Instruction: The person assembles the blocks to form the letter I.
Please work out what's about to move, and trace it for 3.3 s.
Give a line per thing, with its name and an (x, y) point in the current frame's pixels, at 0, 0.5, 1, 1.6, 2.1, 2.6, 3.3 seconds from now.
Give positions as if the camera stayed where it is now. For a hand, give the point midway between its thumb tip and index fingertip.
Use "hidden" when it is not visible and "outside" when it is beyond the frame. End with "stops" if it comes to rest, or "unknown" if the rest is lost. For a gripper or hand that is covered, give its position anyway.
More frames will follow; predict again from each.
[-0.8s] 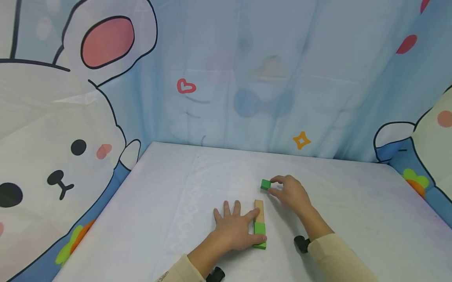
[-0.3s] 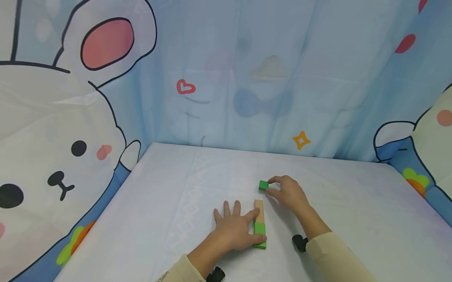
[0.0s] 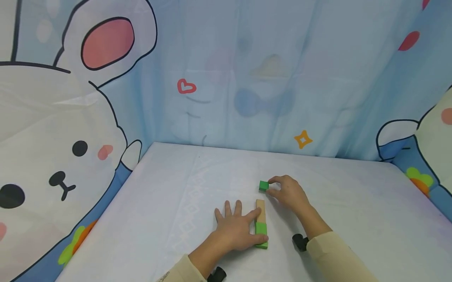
right hand: (280, 187) (277, 188) (276, 189) (276, 190) (278, 190) (282, 194) (285, 201)

